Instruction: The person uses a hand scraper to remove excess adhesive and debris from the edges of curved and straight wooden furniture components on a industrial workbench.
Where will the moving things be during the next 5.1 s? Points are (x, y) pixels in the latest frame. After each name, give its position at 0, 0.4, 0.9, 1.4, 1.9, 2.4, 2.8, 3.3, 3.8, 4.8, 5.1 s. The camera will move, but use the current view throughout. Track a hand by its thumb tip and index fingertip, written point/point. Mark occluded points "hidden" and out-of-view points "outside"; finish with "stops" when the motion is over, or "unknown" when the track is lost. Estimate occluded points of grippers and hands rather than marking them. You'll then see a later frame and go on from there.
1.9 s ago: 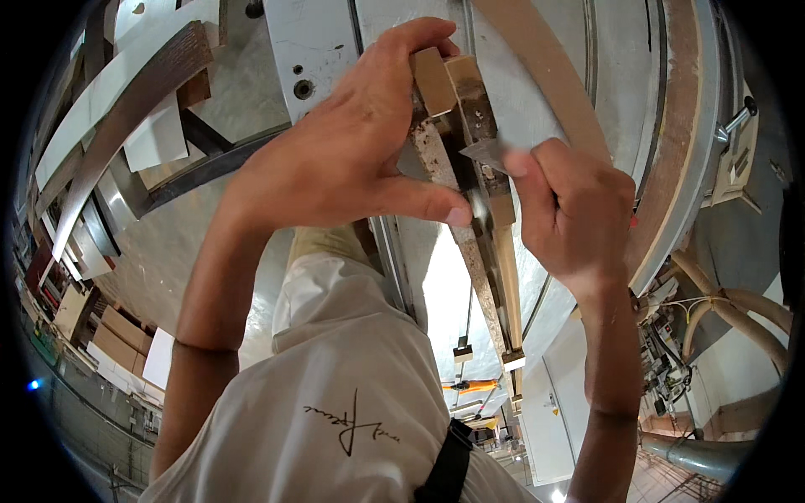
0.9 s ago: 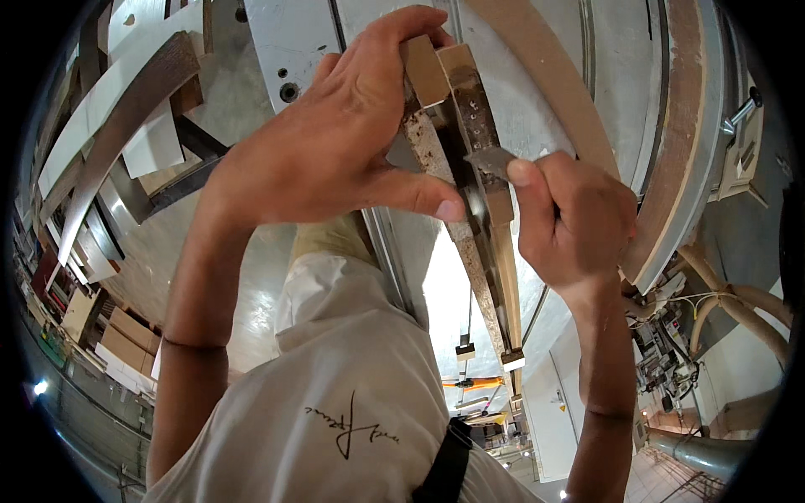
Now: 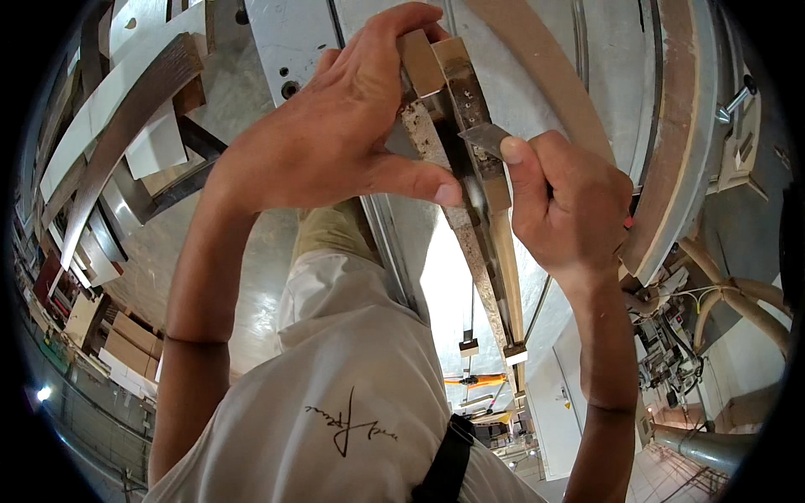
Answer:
utility knife scraper with red and black handle: (491, 141) (505, 175) (581, 298) (499, 379) (529, 231) (526, 224) (527, 229) (521, 230) (511, 234) (503, 223) (497, 231)
long wooden rail with attached blocks: (497, 214) (499, 216) (507, 254) (507, 254) (513, 258) (511, 247) (510, 247) (510, 246) (502, 184) stops
left hand: (432, 210)/(427, 6) (434, 208)/(430, 11) (491, 177)/(436, 11) (475, 113)/(446, 18) (477, 238)/(441, 3) (478, 221)/(448, 15) (483, 217)/(449, 24) (486, 218)/(455, 24) (480, 216)/(458, 23) (473, 200)/(455, 32) (462, 213)/(462, 34)
right hand: (497, 144)/(535, 177) (508, 180)/(541, 210) (605, 250)/(575, 254) (482, 408)/(473, 364) (527, 261)/(545, 221) (523, 254)/(539, 218) (524, 261)/(540, 221) (516, 262)/(537, 221) (504, 259)/(526, 225) (488, 251)/(521, 216) (486, 259)/(514, 225)

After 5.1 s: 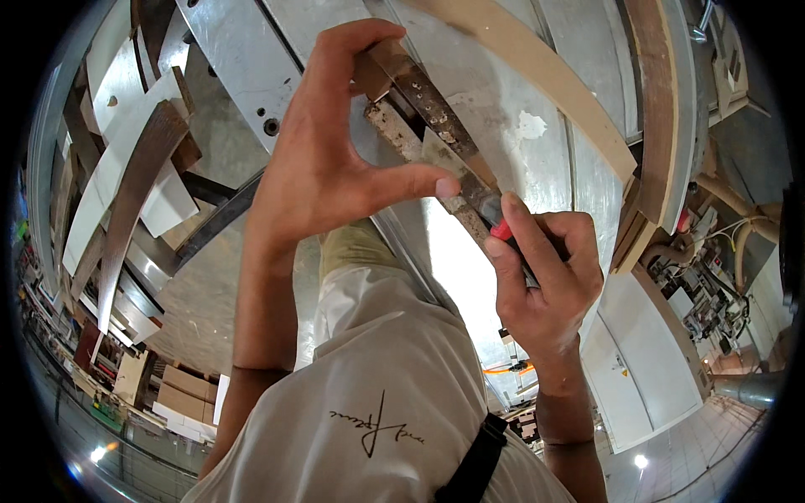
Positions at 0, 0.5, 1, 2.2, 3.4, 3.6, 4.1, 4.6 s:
utility knife scraper with red and black handle: (491, 210) (489, 206) (480, 211) (395, 174) (408, 301) (382, 303) (361, 267) (348, 333)
long wooden rail with attached blocks: (475, 163) (477, 161) (478, 166) (519, 223) (541, 260) (542, 267) (541, 279) (537, 263)
long dark-faced particleboard strip: (468, 219) (468, 219) (468, 219) (468, 219) (518, 336) (508, 353) (504, 369) (529, 429)
left hand: (448, 201)/(395, 33) (454, 186)/(393, 32) (452, 181)/(393, 31) (405, 137)/(448, 84) (408, 67)/(425, 68) (404, 59)/(417, 61) (399, 41)/(414, 46) (411, 10)/(411, 20)
right hand: (489, 240)/(504, 200) (484, 239)/(502, 195) (471, 245)/(496, 204) (360, 219)/(414, 186) (329, 220)/(349, 212) (294, 238)/(312, 229) (267, 246)/(280, 232) (178, 359)/(181, 331)

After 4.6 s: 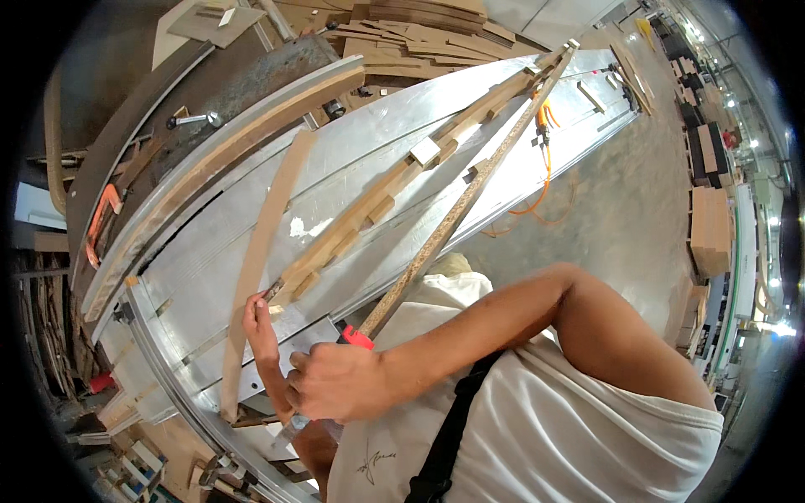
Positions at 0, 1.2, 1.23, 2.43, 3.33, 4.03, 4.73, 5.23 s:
utility knife scraper with red and black handle: (355, 338) (466, 214) (472, 210) (517, 157) (352, 246) (341, 256) (344, 239) (343, 240)
long wooden rail with attached blocks: (385, 191) (388, 181) (389, 181) (365, 200) (392, 171) stops
long dark-faced particleboard strip: (463, 204) (532, 125) (535, 122) (558, 104) (535, 122) stops
left hand: (260, 300)/(266, 295) (256, 301)/(264, 298) (256, 301)/(265, 298) (264, 291)/(269, 287) (315, 241)/(323, 234) (299, 243)/(315, 237) stops
right hand: (335, 405)/(317, 392) (468, 212)/(465, 203) (476, 208)/(472, 199) (520, 162)/(518, 154) (363, 265)/(361, 237) (349, 261)/(355, 243) (350, 253)/(358, 238) (350, 253)/(360, 242)

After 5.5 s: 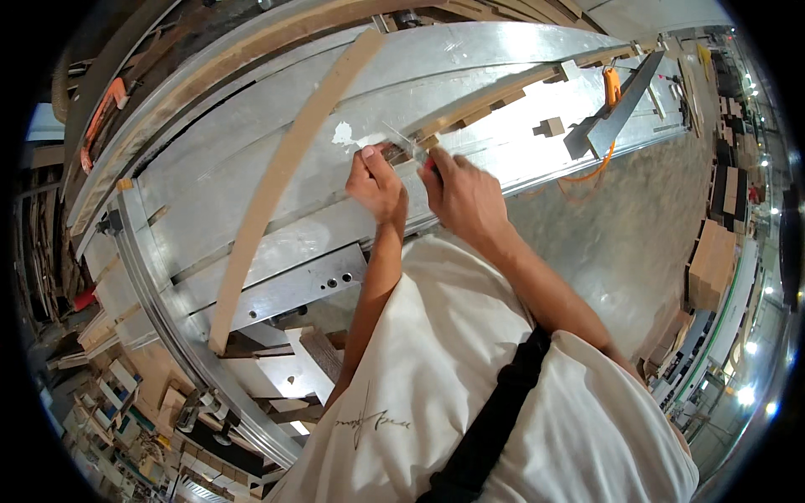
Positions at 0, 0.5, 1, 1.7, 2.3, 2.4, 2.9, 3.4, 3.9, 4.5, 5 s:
utility knife scraper with red and black handle: (423, 157) (420, 164) (422, 159) (427, 166) (430, 150) (434, 153) (505, 128) (472, 92) (432, 114) (436, 116) (438, 117)
long wooden rail with attached blocks: (491, 97) (488, 95) (488, 96) (492, 96) (492, 95) (493, 97) (466, 107) (461, 117) (436, 135) (429, 140) (428, 140)
left hand: (366, 147)/(383, 147) (364, 148)/(382, 148) (367, 150)/(383, 150) (365, 149)/(382, 149) (367, 148)/(383, 147) (368, 150)/(385, 150) (375, 146)/(377, 144) (400, 144)/(382, 146) (419, 149)/(343, 178) (447, 144)/(347, 182) (447, 145)/(353, 179)
right hand: (426, 172)/(439, 163) (426, 175)/(438, 166) (429, 178)/(440, 171) (432, 180)/(443, 170) (436, 168)/(446, 160) (437, 168)/(447, 159) (501, 136)/(512, 127) (486, 104)/(475, 82) (450, 103)/(425, 106) (449, 112)/(425, 110) (451, 110)/(425, 109)

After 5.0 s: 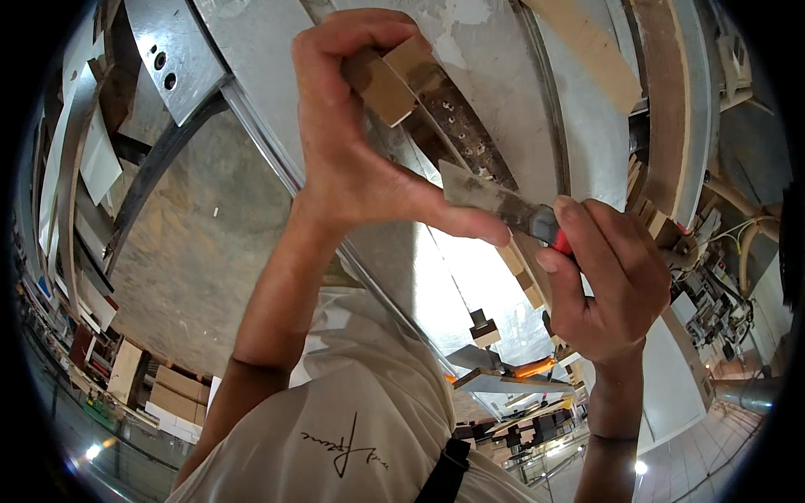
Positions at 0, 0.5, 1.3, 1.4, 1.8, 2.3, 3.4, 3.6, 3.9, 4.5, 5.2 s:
utility knife scraper with red and black handle: (541, 224) (534, 228) (538, 229) (538, 231) (537, 226) (534, 219) (534, 131) (467, 125) (468, 152) stops
long wooden rail with attached blocks: (506, 220) (501, 196) (504, 197) (503, 199) (508, 197) (514, 204) (511, 229) (511, 227) (511, 228) (505, 226) (504, 227)
left hand: (480, 240)/(384, 26) (464, 256)/(389, 29) (450, 250)/(380, 32) (453, 251)/(380, 30) (444, 241)/(371, 21) (450, 238)/(373, 21) (313, 79)/(402, 45) (278, 74)/(400, 45) (260, 81)/(401, 53) (272, 80)/(402, 48) (252, 74)/(395, 48)
right hand: (552, 246)/(562, 200) (542, 252)/(553, 207) (547, 249)/(555, 206) (540, 253)/(555, 209) (542, 250)/(555, 206) (544, 246)/(557, 205) (559, 119)/(552, 133) (479, 116)/(535, 136) (473, 148)/(548, 167) (487, 156)/(533, 171) (489, 140)/(551, 175)

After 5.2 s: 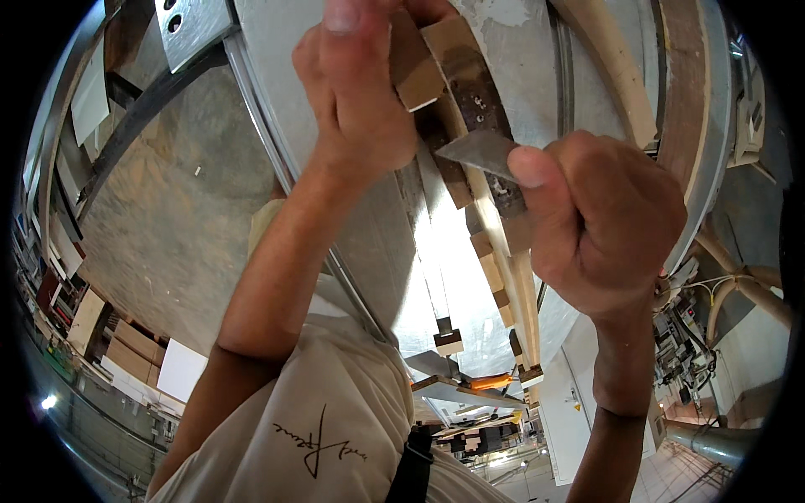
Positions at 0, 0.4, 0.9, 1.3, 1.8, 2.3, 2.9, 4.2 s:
utility knife scraper with red and black handle: (492, 153) (504, 163) (539, 245) (494, 135) (500, 163) (531, 219) (498, 162) (541, 224)
long wooden rail with attached blocks: (511, 245) (516, 243) (523, 233) (522, 241) (517, 245) stops
left hand: (272, 12)/(432, 29) (278, 19)/(435, 33) (293, 20)/(445, 38) (295, 5)/(438, 32) (276, 12)/(435, 31) (301, 14)/(445, 35) (282, 7)/(435, 30) outside/(463, 49)
right hand: (516, 150)/(570, 201) (518, 159)/(575, 213) (527, 236)/(569, 261) (521, 134)/(559, 171) (516, 158)/(568, 205) (550, 199)/(578, 241) (519, 164)/(567, 207) (545, 209)/(585, 253)

